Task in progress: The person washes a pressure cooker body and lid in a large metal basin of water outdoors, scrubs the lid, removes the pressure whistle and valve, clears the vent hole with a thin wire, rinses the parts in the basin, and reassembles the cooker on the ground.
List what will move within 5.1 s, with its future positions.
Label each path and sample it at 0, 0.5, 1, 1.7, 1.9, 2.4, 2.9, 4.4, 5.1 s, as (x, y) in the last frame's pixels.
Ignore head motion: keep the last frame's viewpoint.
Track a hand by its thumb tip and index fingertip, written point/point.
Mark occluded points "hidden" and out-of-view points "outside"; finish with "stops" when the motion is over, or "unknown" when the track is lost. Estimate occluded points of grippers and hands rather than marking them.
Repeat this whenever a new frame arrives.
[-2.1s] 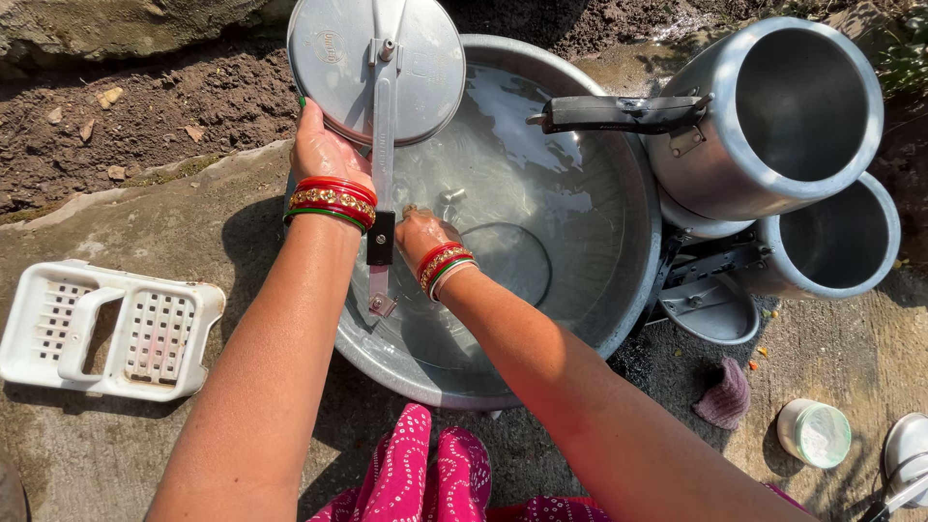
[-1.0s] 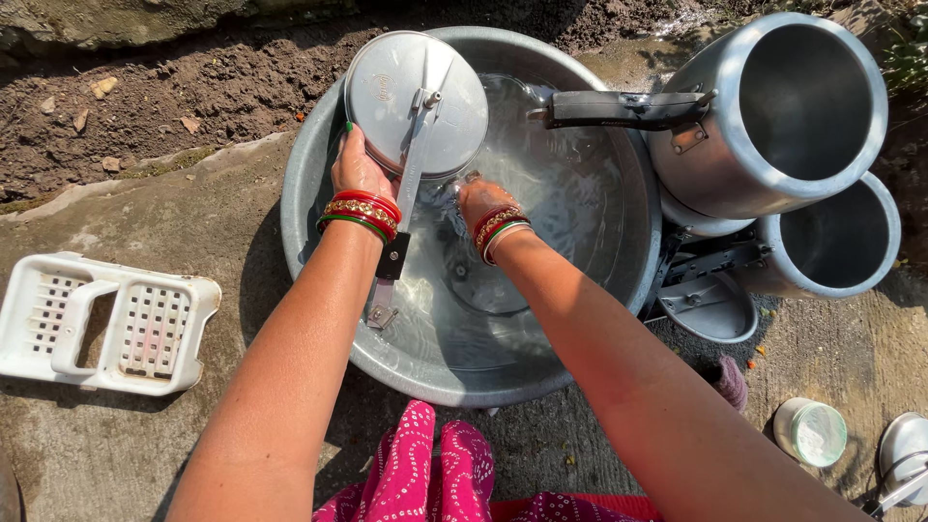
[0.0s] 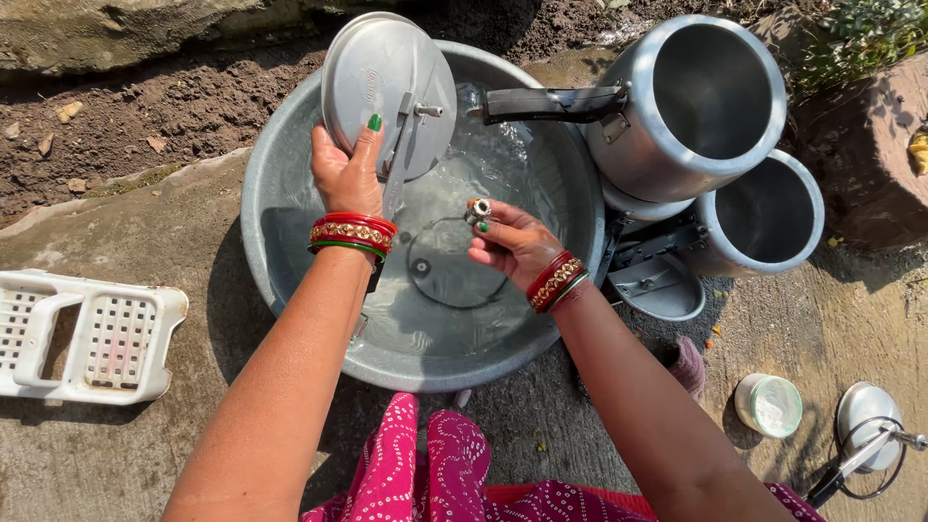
aluminium pressure cooker lid with long handle: (389, 99) (439, 77) (518, 114) (609, 145) (607, 143) (617, 151) (620, 158) (635, 191) (785, 236)
small steel pressure whistle: (478, 212) (524, 221) (564, 245) (627, 210) (629, 210) (636, 213) (636, 213) (762, 285) (803, 351)
left hand: (374, 121)/(355, 112) (411, 94)/(388, 64) (490, 137)/(473, 116) (583, 187)/(575, 163) (580, 188)/(572, 165) (589, 194)/(580, 172) (594, 204)/(581, 180) (612, 198)/(602, 171) (758, 234)/(745, 205)
right hand: (483, 220)/(472, 204) (535, 232)/(514, 217) (579, 250)/(551, 243) (651, 216)/(625, 211) (648, 219)/(625, 203) (657, 220)/(635, 202) (657, 217)/(630, 204) (808, 256)/(746, 236) (837, 354)/(808, 328)

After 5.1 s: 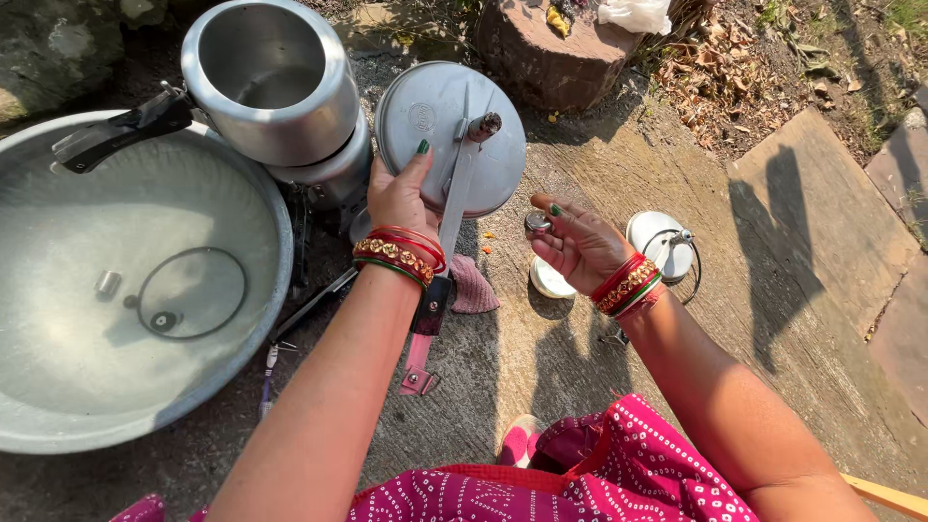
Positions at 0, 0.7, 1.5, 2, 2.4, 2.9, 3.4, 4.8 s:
aluminium pressure cooker lid with long handle: (451, 139) (495, 187) (489, 195) (490, 197) (488, 200) (486, 208) (490, 202) (493, 201)
small steel pressure whistle: (538, 222) (561, 188) (525, 189) (524, 195) (521, 193) (513, 196) (530, 185) (528, 190)
left hand: (425, 148)/(412, 130) (475, 197)/(461, 187) (469, 207)/(458, 195) (473, 209)/(461, 196) (468, 212)/(456, 200) (468, 215)/(457, 206) (476, 211)/(462, 202) (476, 213)/(463, 198)
right hand: (556, 211)/(535, 202) (576, 185)/(563, 168) (541, 185)/(525, 173) (538, 191)/(526, 179) (534, 193)/(524, 173) (519, 217)/(521, 180) (531, 206)/(535, 170) (526, 214)/(530, 175)

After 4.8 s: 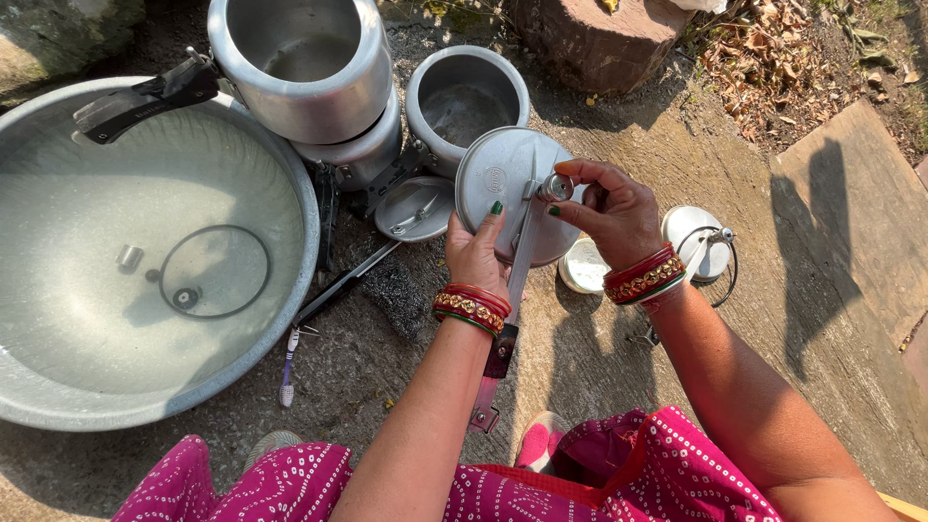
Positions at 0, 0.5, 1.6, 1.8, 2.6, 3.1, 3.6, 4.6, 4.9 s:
aluminium pressure cooker lid with long handle: (518, 196) (518, 193) (521, 204) (510, 203) (502, 198) stops
small steel pressure whistle: (557, 187) (555, 187) (550, 188) (535, 189) (527, 183) stops
thin metal whistle pin: hidden hidden hidden (590, 172) (579, 174) (573, 181) (570, 187) (570, 194) (561, 193)
left hand: (498, 208)/(485, 191) (497, 206)/(484, 189) (495, 214)/(481, 196) (484, 215)/(471, 205) (475, 209)/(461, 194) stops
right hand: (553, 213)/(560, 170) (553, 214)/(559, 171) (555, 211)/(571, 149) (598, 174)/(594, 143) (598, 184)/(576, 158) (593, 178)/(569, 161) (584, 187)/(566, 166) (581, 189)/(571, 145) (572, 195)/(566, 165)

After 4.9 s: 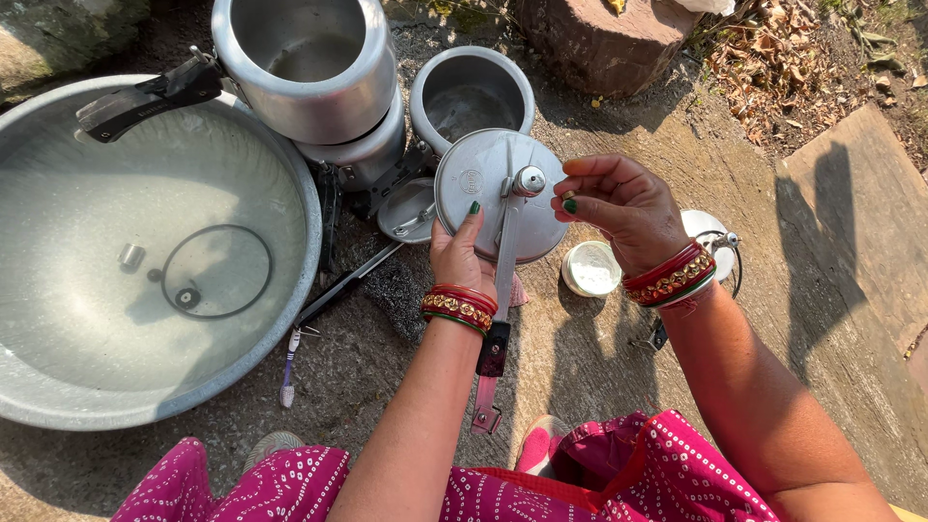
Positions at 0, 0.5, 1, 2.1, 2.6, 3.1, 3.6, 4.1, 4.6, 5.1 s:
aluminium pressure cooker lid with long handle: (502, 196) (503, 196) (504, 196) (494, 200) (487, 199) (488, 200) (484, 201) (477, 196) stops
thin metal whistle pin: (566, 197) (571, 194) (576, 186) (549, 182) (542, 184) (538, 192) (535, 196) stops
left hand: (476, 207)/(463, 191) (477, 209)/(463, 191) (477, 208)/(464, 191) (468, 214)/(454, 199) stops
right hand: (577, 200)/(571, 169) (577, 198)/(568, 177) (566, 197)/(571, 147) (566, 183)/(558, 164) (547, 187)/(540, 154) (538, 193)/(549, 126) (536, 198)/(542, 137) (539, 195)/(534, 184) stops

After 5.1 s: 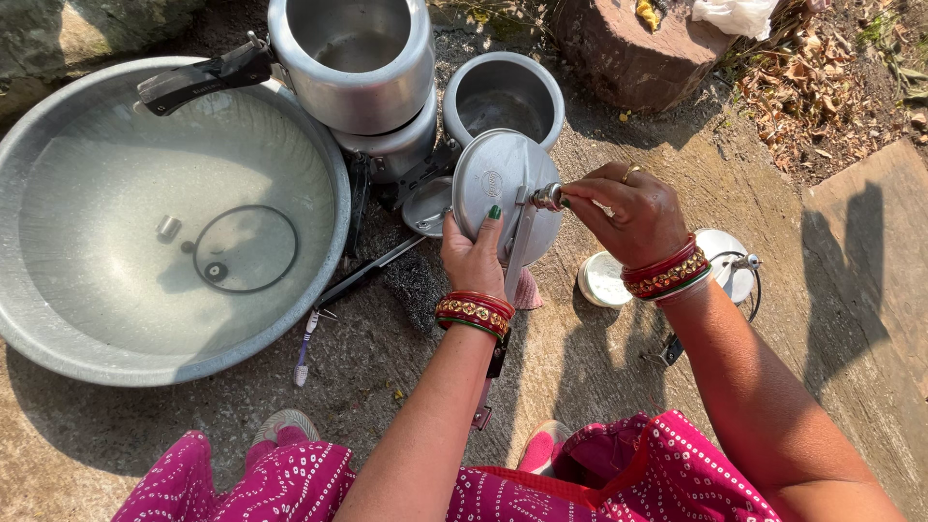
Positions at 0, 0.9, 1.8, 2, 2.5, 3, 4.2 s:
aluminium pressure cooker lid with long handle: (508, 196) (512, 199) (515, 200) (516, 200) (515, 200) (517, 198) (711, 207)
small steel pressure whistle: (550, 197) (551, 198) (554, 197) (555, 199) (556, 198) (545, 184) (752, 199)
thin metal whistle pin: (561, 197) (563, 198) (564, 196) (565, 197) (566, 198) (552, 181) (756, 197)
left hand: (496, 210)/(480, 196) (499, 209)/(483, 193) (501, 212)/(483, 195) (503, 212)/(487, 197) (502, 212)/(485, 196) (493, 211)/(479, 196) (596, 229)/(581, 214)
right hand: (569, 199)/(567, 188) (571, 204)/(567, 191) (578, 206)/(565, 192) (575, 206)/(568, 192) (569, 202)/(572, 192) (597, 201)/(604, 172) (692, 299)/(686, 300)

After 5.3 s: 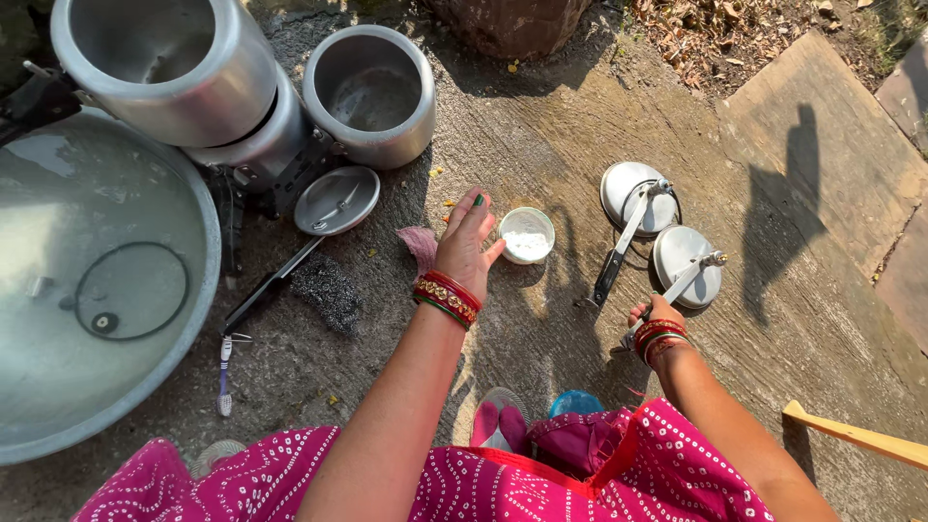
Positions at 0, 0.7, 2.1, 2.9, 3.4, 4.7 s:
aluminium pressure cooker lid with long handle: (687, 267) (668, 261) stops
small steel pressure whistle: (716, 258) (693, 256) stops
small pressure cooker lid with long handle: (336, 200) (336, 200) (336, 200) (359, 193) (353, 165) (109, 192)
left hand: (481, 200)/(476, 188) (274, 182)/(269, 156) (162, 325)/(152, 288) (127, 298)/(115, 277) (119, 305)/(102, 278) (140, 283)/(177, 311)
right hand: (651, 291)/(642, 301) (354, 229)/(332, 188) (151, 282)/(147, 270) (327, 243)/(316, 235) (314, 218)/(308, 214) (137, 298)/(61, 255)

